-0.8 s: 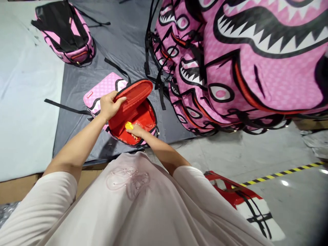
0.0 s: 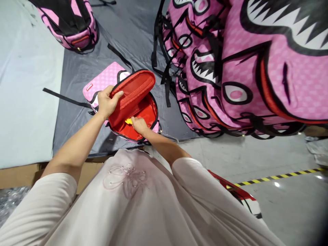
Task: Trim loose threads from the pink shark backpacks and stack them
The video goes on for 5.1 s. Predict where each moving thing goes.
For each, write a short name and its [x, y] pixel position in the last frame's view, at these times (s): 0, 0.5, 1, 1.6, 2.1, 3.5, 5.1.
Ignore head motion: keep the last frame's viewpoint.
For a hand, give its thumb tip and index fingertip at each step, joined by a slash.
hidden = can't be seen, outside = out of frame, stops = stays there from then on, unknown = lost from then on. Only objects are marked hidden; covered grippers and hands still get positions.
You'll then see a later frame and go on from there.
yellow air blow gun: [130, 122] [133, 122] [139, 112] [141, 120] [142, 119] hidden [139, 112]
left hand: [122, 92]/[116, 95] [118, 90]/[113, 90] [129, 103]/[130, 96] [131, 115]/[121, 99] [124, 122]/[109, 112] [117, 119]/[102, 103] [136, 140]/[137, 139]

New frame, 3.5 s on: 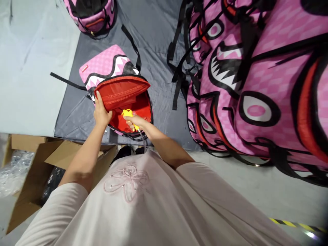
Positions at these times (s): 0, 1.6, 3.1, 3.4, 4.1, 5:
pink shark backpack with red lining: [117, 92] [117, 98] [117, 100] [117, 101] [115, 104] [106, 96]
yellow air blow gun: hidden [131, 108] [125, 109] [132, 110] [154, 111] [181, 120]
left hand: [111, 111]/[97, 92] [127, 137]/[130, 136] [111, 142]/[102, 136] [112, 142]/[101, 136] [100, 119]/[89, 110] [96, 104]/[91, 106]

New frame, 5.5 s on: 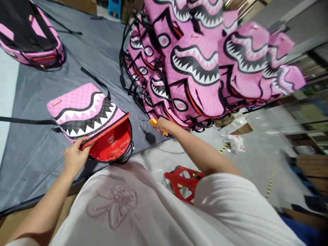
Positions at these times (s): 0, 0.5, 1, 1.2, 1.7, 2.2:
pink shark backpack with red lining: [93, 123] [98, 122] [99, 120] [98, 121] [98, 121] [101, 120]
yellow air blow gun: [155, 124] [149, 134] [140, 152] [132, 150] [117, 155] [144, 165]
left hand: [91, 144]/[89, 139] [71, 117]/[72, 124] [73, 115]/[72, 121] [74, 116]/[74, 122] [71, 118]/[72, 124] [82, 118]/[82, 125]
right hand: [153, 127]/[157, 130] [145, 137]/[146, 138] [140, 154]/[142, 155] [136, 153]/[136, 151] [125, 159]/[124, 159] [140, 167]/[137, 163]

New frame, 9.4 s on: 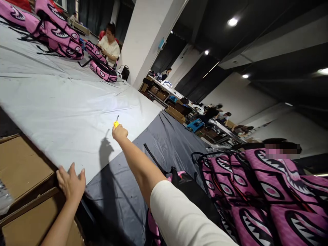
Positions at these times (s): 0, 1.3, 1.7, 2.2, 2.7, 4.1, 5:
yellow air blow gun: [116, 124] [93, 114] [102, 111] [131, 144] [183, 200] [232, 243] outside
pink shark backpack with black back panel: [182, 191] [182, 191] [182, 191] [182, 191] [182, 191] [186, 221] [189, 224]
left hand: [85, 169]/[75, 164] [91, 158]/[81, 154] [92, 158]/[81, 154] [91, 158]/[80, 155] [94, 161]/[85, 155] [163, 217]/[166, 224] outside
right hand: [114, 127]/[121, 128] [89, 115]/[96, 117] [98, 113]/[105, 115] unknown

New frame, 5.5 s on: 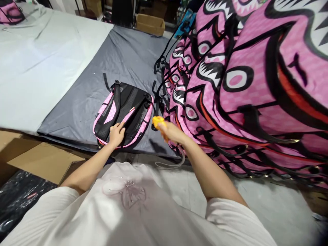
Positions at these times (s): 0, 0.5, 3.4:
yellow air blow gun: [159, 123] [141, 150] [137, 148]
pink shark backpack with black back panel: [125, 115] [127, 114] [133, 101]
left hand: [124, 128]/[125, 122] [104, 118]/[104, 119] [130, 135]/[137, 122]
right hand: [156, 123]/[156, 131] [141, 154]/[146, 153] [138, 148]/[141, 147]

